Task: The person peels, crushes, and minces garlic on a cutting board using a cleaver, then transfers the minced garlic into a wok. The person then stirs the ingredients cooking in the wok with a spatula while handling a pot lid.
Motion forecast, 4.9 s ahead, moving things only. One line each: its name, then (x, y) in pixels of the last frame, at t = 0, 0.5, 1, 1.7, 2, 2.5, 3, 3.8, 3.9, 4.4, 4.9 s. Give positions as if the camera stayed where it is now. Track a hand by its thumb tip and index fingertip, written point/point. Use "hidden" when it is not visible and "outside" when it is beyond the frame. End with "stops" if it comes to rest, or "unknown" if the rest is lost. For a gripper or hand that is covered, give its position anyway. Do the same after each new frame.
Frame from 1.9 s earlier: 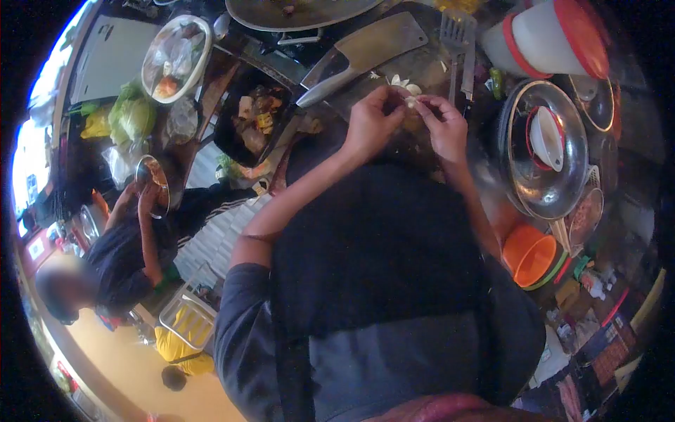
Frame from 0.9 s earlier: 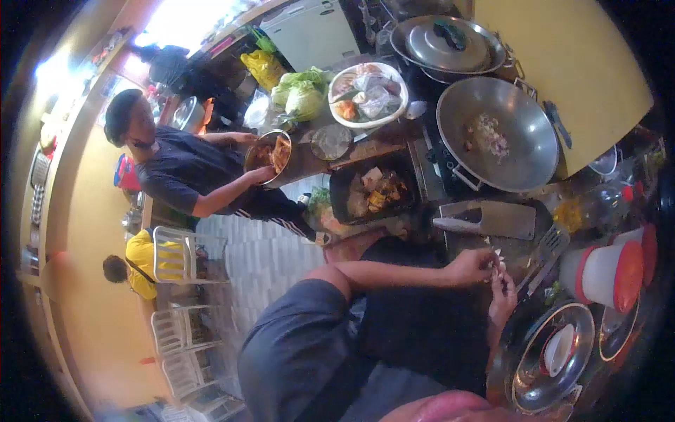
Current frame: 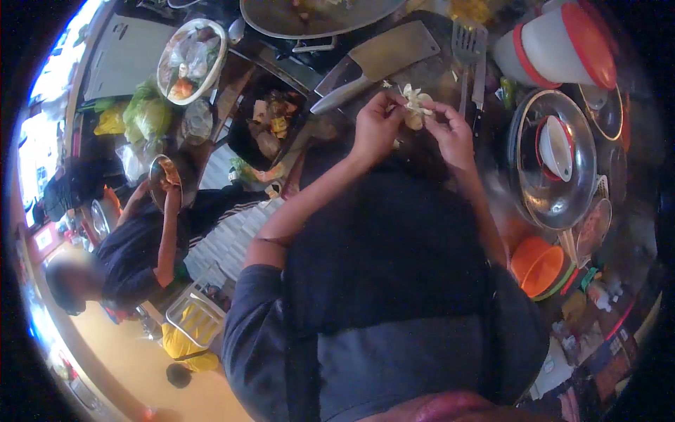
left hand: (406, 109)/(406, 105) (404, 106)/(404, 102) (410, 113)/(408, 100) (413, 119)/(408, 97) (415, 120)/(411, 98) (406, 119)/(401, 99) (410, 121)/(409, 103) (412, 112)/(409, 110) (410, 112)/(405, 109) (409, 112)/(403, 108) (406, 119)/(405, 107)
right hand: (424, 118)/(428, 110) (426, 113)/(429, 102) (423, 111)/(425, 104) (426, 113)/(427, 104) (421, 114)/(420, 105) (427, 122)/(425, 111) (416, 114)/(420, 101) (416, 114)/(421, 106) (417, 113)/(420, 106) (417, 113)/(418, 108) (419, 125)/(416, 118)

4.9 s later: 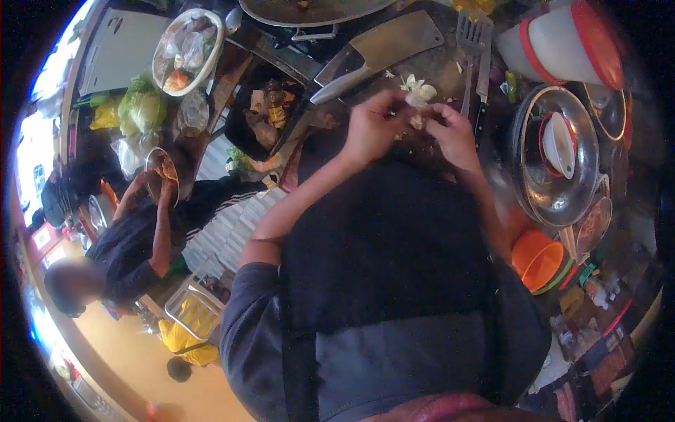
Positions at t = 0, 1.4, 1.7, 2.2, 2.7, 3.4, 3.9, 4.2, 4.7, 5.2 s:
steel cleaver: (387, 45) (387, 45) (387, 45) (387, 45) (387, 45) (374, 49) (278, 94) (209, 130) (325, 76) (397, 73)
pile of peeled garlic: (418, 88) (418, 88) (418, 88) (418, 88) (418, 88) (418, 88) (396, 88) (396, 87) (397, 85) (402, 85)
left hand: (409, 111)/(408, 98) (264, 89)/(258, 86) (292, 93)/(288, 81) (417, 124)/(419, 115) (301, 92)/(294, 79) (350, 109)/(338, 99) (271, 142)/(276, 144) (228, 159)/(232, 160) (317, 122)/(312, 119) (363, 110)/(353, 105)
right hand: (422, 117)/(420, 109) (447, 128)/(448, 114) (438, 121)/(440, 111) (430, 114)/(431, 105) (397, 124)/(424, 85) (421, 89)/(427, 80) (381, 72)/(384, 62) (332, 73)/(326, 43) (382, 82)/(394, 69) (399, 113)/(423, 83)

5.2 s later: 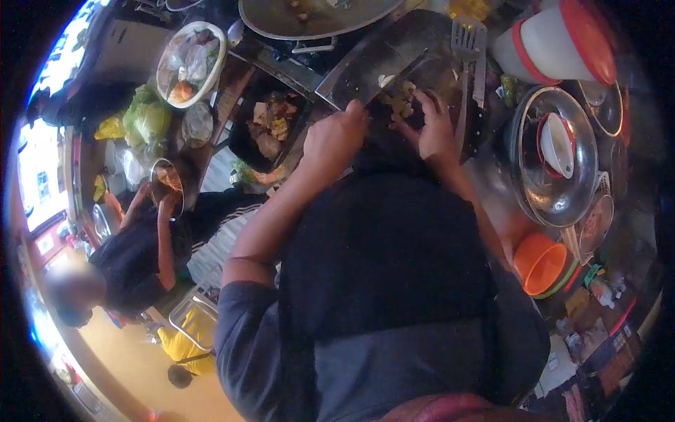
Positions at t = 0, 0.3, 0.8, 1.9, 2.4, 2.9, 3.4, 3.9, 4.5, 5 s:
steel cleaver: (394, 82) (401, 85) (414, 84) (360, 71) (408, 94) (418, 105) (421, 107) (421, 95) (417, 75) (400, 57)
left hand: (362, 120)/(353, 115) (368, 117)/(358, 117) (385, 118)/(377, 112) (345, 114)/(337, 109) (367, 127)/(361, 121) (377, 131)/(373, 123) (383, 127)/(377, 118) (380, 119)/(380, 113) (378, 102)/(374, 100) (371, 81)/(360, 84)
right hand: (397, 122)/(420, 92) (402, 113)/(422, 84) (409, 124)/(425, 97) (402, 124)/(421, 91) (410, 121)/(420, 105) (420, 117)/(423, 110) (420, 121)/(421, 116) (420, 116)/(424, 106) (419, 109)/(428, 107) (409, 81)/(410, 72)

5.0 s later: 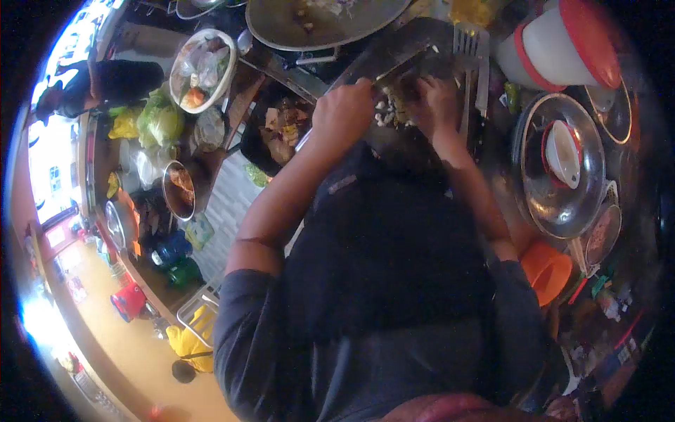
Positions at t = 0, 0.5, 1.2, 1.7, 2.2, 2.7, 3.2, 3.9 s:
steel cleaver: (401, 66) (378, 60) (408, 78) (413, 77) (410, 78) (406, 93) (411, 79) (405, 96)
left hand: (370, 92)/(360, 94) (352, 95)/(346, 98) (372, 105)/(368, 103) (374, 106)/(369, 107) (371, 107)/(366, 106) (361, 121)/(359, 118) (371, 109)/(372, 101) (373, 126)/(363, 126)
right hand: (410, 91)/(413, 81) (412, 92)/(409, 84) (429, 103)/(433, 95) (429, 103)/(430, 93) (431, 108)/(433, 98) (431, 106)/(437, 106) (436, 120)/(436, 113) (448, 118)/(454, 115)

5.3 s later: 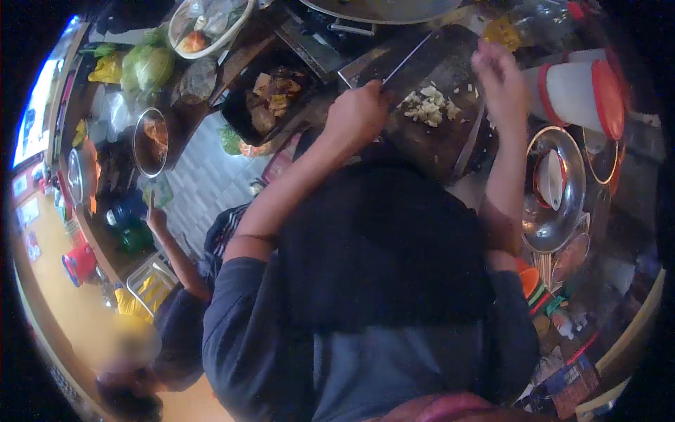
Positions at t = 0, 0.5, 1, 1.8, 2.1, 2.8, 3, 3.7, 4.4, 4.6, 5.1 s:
steel cleaver: (403, 63) (436, 92) (442, 90) (446, 109) (452, 107) (446, 113) (454, 102) (441, 95) (445, 76) (451, 79) (456, 93)
left hand: (391, 96)/(377, 99) (401, 111)/(393, 107) (409, 111)/(404, 105) (404, 123)/(400, 123) (418, 119)/(410, 116) (409, 128)/(403, 123) (415, 116)/(410, 114) (405, 114)/(393, 113) (410, 100)/(397, 100) (413, 99)/(405, 97) (417, 109)/(412, 106)
right hand: (471, 56)/(481, 43) (421, 125)/(446, 97) (427, 124)/(454, 105) (446, 119)/(448, 118) (441, 120)/(444, 117) (425, 130)/(450, 116) (430, 123)/(451, 108) (474, 106)/(480, 92) (463, 112)/(470, 94) (459, 111)/(463, 93) (450, 116)/(453, 108)

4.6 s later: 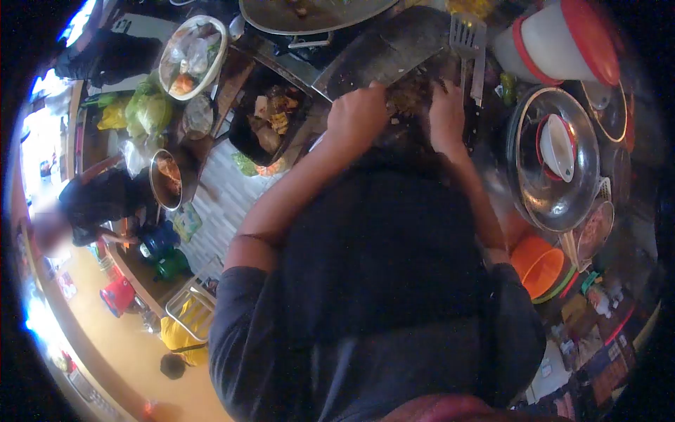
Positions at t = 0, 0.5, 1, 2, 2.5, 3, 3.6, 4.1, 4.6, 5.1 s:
steel cleaver: (411, 65) (421, 79) (427, 82) (402, 76) (395, 55) (413, 74) (419, 100) (422, 103) (420, 91) (397, 53)
left hand: (377, 97)/(371, 97) (383, 107)/(378, 104) (393, 103)/(387, 100) (369, 105)/(362, 103) (365, 92)/(355, 90) (374, 101)/(369, 98) (376, 120)/(372, 120) (387, 121)/(379, 117) (380, 114)/(369, 113) (360, 80)/(354, 81)
right hand: (437, 96)/(437, 76) (431, 103)/(432, 93) (426, 108)/(427, 99) (389, 109)/(426, 76) (423, 105)/(437, 83) (404, 119)/(423, 98) (414, 118)/(424, 105) (420, 123)/(423, 118) (409, 120)/(436, 100) (400, 117)/(434, 81)

